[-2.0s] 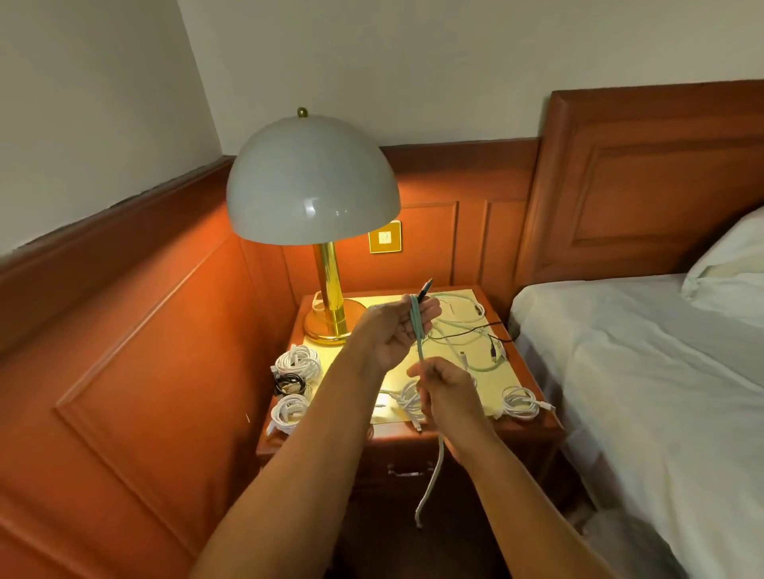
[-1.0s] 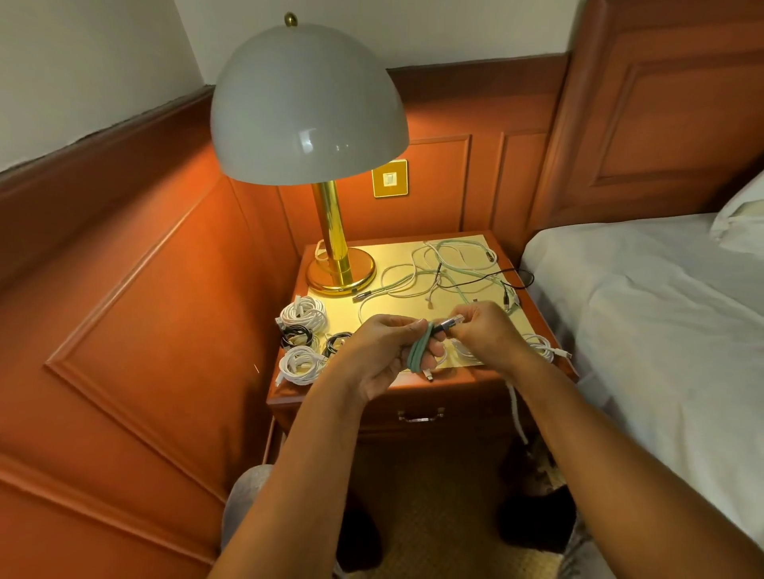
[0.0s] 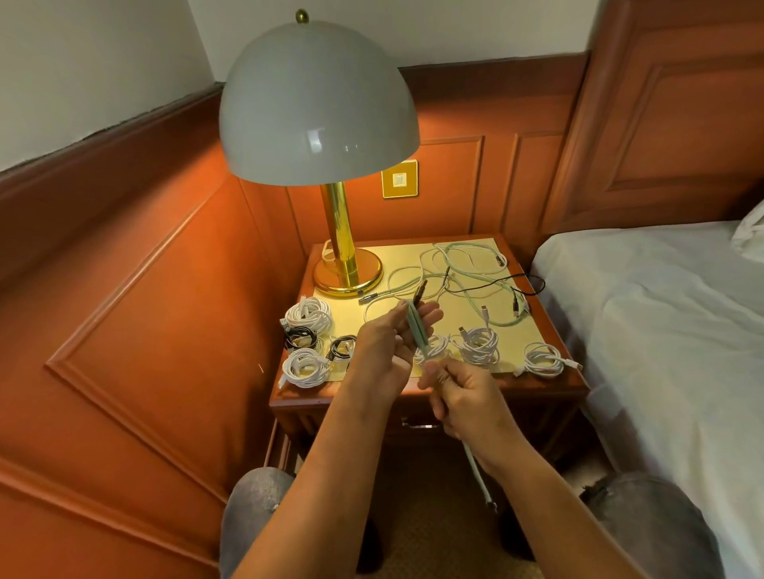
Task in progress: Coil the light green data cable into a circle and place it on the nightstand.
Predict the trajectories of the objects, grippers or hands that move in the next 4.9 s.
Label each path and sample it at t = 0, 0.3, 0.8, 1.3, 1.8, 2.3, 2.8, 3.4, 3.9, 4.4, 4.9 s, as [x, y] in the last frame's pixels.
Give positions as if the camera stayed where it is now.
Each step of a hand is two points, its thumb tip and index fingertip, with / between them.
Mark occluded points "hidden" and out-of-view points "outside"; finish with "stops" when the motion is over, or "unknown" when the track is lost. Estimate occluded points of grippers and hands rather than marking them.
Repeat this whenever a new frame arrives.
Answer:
light green data cable: [417, 326] [413, 327] [424, 335] [432, 323] [428, 319] [420, 313] [451, 316] [440, 337] [445, 337] [454, 332] [447, 329]
left hand: [408, 306]/[428, 306] [408, 303]/[424, 303] [419, 310]/[437, 313] [437, 317]/[445, 314] [415, 315]/[432, 309] [417, 314]/[427, 307] [399, 318]/[406, 301] [432, 315]/[433, 325] [433, 324]/[437, 334] [443, 315]/[441, 324] [443, 320]/[438, 323]
right hand: [429, 364]/[417, 383] [424, 375]/[422, 406] [443, 321]/[452, 334] [436, 288]/[421, 295] [420, 337]/[433, 315] [424, 333]/[432, 323] [465, 308]/[470, 308] [459, 307]/[448, 307] [475, 321]/[465, 316] [472, 298]/[464, 288] [449, 326]/[444, 324]

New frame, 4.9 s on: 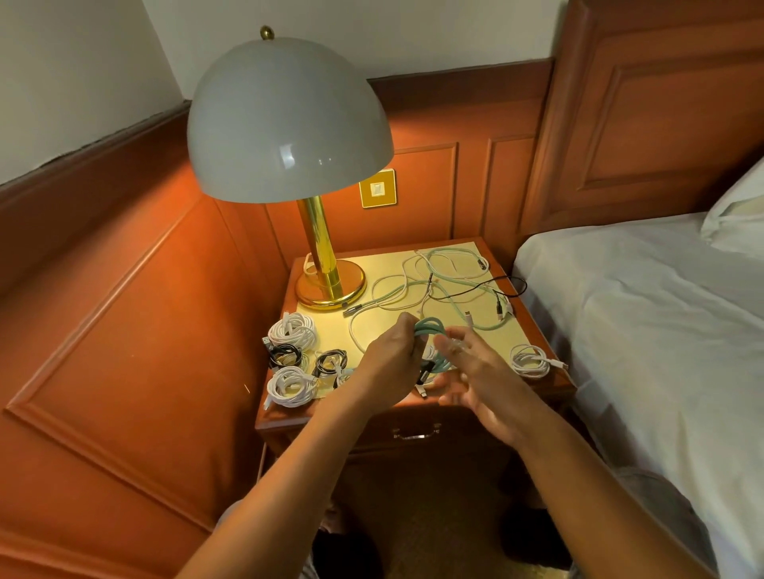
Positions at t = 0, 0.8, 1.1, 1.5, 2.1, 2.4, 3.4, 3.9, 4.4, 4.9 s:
light green data cable: [431, 340] [421, 351] [422, 354] [407, 361] [424, 350] [434, 349] [442, 357] [445, 379] [413, 373] [362, 325]
left hand: [427, 330]/[422, 334] [417, 337]/[421, 343] [413, 338]/[420, 343] [393, 338]/[397, 342] [407, 333]/[409, 348] [415, 335]/[416, 348] [429, 343]/[422, 350] [434, 355]/[430, 366] [406, 363]/[414, 364] [355, 328]/[359, 330]
right hand: [432, 337]/[427, 335] [440, 356]/[437, 349] [439, 362]/[432, 344] [457, 377]/[444, 343] [476, 356]/[463, 352] [457, 352]/[449, 339] [439, 367]/[450, 340] [456, 394]/[455, 364] [433, 372]/[434, 361] [384, 326]/[381, 319]

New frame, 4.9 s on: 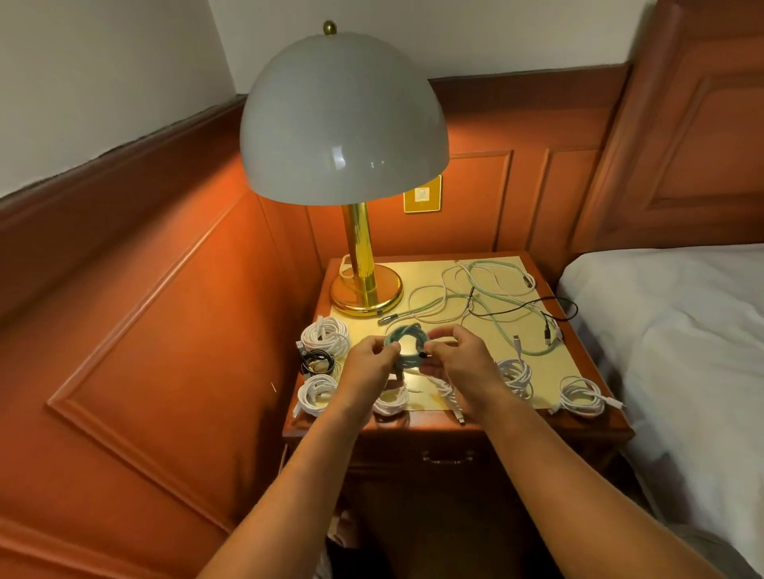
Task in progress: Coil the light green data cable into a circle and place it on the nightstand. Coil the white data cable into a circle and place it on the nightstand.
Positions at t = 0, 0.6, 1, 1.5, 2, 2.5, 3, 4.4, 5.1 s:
light green data cable: [407, 345] [368, 328] [372, 328] [384, 334] [389, 332] [395, 329] stops
white data cable: [430, 306] [430, 306] [425, 308] [427, 310] [418, 310] [463, 249] [492, 255] [486, 239] [449, 265]
left hand: [396, 344]/[400, 346] [359, 336]/[360, 332] [361, 335]/[365, 335] [372, 342]/[375, 334] [381, 327]/[378, 322] [444, 270]/[449, 280] [466, 270]/[478, 275] [457, 205]/[475, 212] [450, 214]/[469, 221]
right hand: [427, 345]/[424, 337] [389, 336]/[383, 331] [394, 344]/[390, 338] [426, 337]/[422, 340] [427, 311]/[423, 313] [488, 237]/[473, 231] [528, 249]/[525, 254] [520, 214]/[510, 222] [454, 292]/[451, 318]

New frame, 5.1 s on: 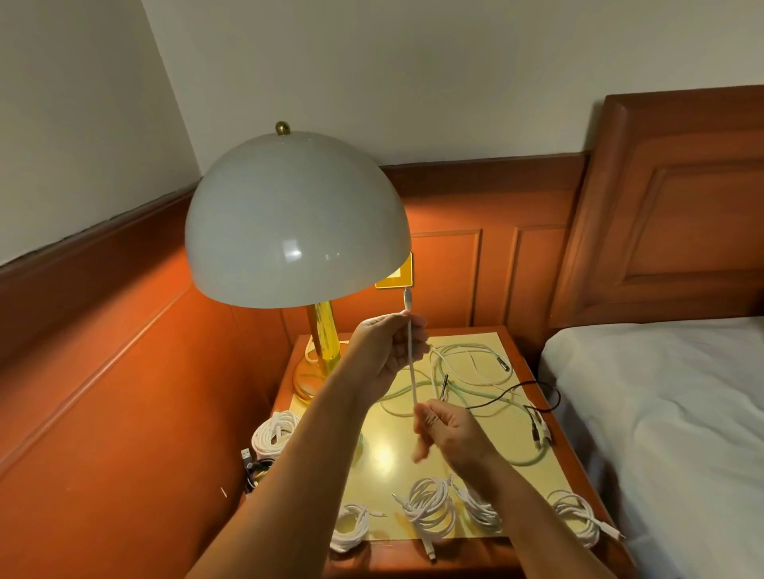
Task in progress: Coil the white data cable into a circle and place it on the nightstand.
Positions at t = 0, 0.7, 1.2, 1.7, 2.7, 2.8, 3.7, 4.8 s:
white data cable: [412, 364] [428, 331] [411, 352] [403, 352] [416, 322] [416, 327] [419, 340] [412, 347]
left hand: [408, 316]/[427, 325] [422, 351]/[434, 375] [399, 343]/[422, 349] [391, 331]/[410, 330] [410, 339]/[422, 357] [412, 341]/[424, 359] [410, 324]/[429, 323] [408, 333]/[424, 335]
right hand: [416, 403]/[412, 434] [433, 313]/[438, 313] [439, 364]/[423, 360] [415, 379]/[415, 414] [424, 300]/[437, 298] [426, 300]/[431, 298] [428, 372]/[424, 391] [425, 356]/[412, 359]

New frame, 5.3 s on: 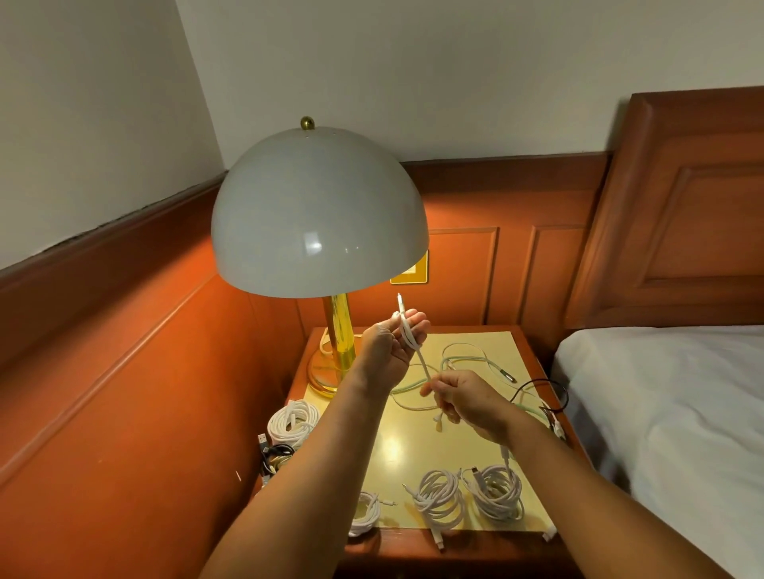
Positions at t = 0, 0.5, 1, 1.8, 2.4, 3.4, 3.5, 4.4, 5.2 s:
white data cable: [409, 334] [417, 351] [423, 345] [442, 315] [416, 473] [410, 554] [410, 556] [425, 522] [438, 531]
left hand: [399, 317]/[421, 316] [416, 336]/[438, 342] [426, 336]/[441, 352] [439, 293]/[461, 295] [415, 449]/[443, 456] [412, 515]/[438, 537] [411, 520]/[436, 535] [423, 531]/[442, 534] [372, 519]/[393, 516]
right hand: [429, 380]/[422, 398] [445, 348]/[442, 358] [434, 304]/[441, 307] [455, 342]/[445, 355] [418, 513]/[415, 551] [432, 528]/[422, 536] [432, 547]/[425, 543] [425, 537]/[434, 539] [457, 520]/[467, 524]

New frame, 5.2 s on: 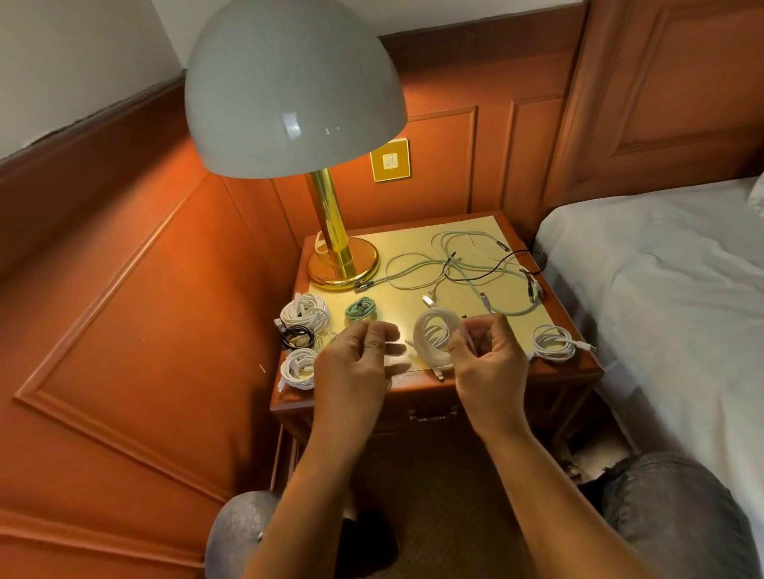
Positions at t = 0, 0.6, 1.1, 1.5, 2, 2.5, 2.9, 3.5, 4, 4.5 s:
white data cable: [436, 338] [435, 349] [443, 375] [442, 361] [447, 362] [451, 371] [440, 370] [421, 353] [430, 348] [448, 340]
left hand: [382, 326]/[398, 325] [422, 331]/[417, 335] [428, 358]/[430, 361] [428, 340]/[426, 348] [440, 342]/[434, 349] [442, 354]/[438, 360] [432, 348]/[430, 351] [402, 337]/[407, 340] [409, 336]/[422, 350] [429, 334]/[442, 348]
right hand: [450, 329]/[458, 328] [446, 336]/[444, 316] [470, 323]/[459, 304] [470, 326]/[462, 319] [465, 312]/[453, 310] [465, 319]/[452, 320] [465, 348]/[450, 354] [440, 389]/[435, 359] [486, 358]/[476, 354] [466, 348]/[459, 337]

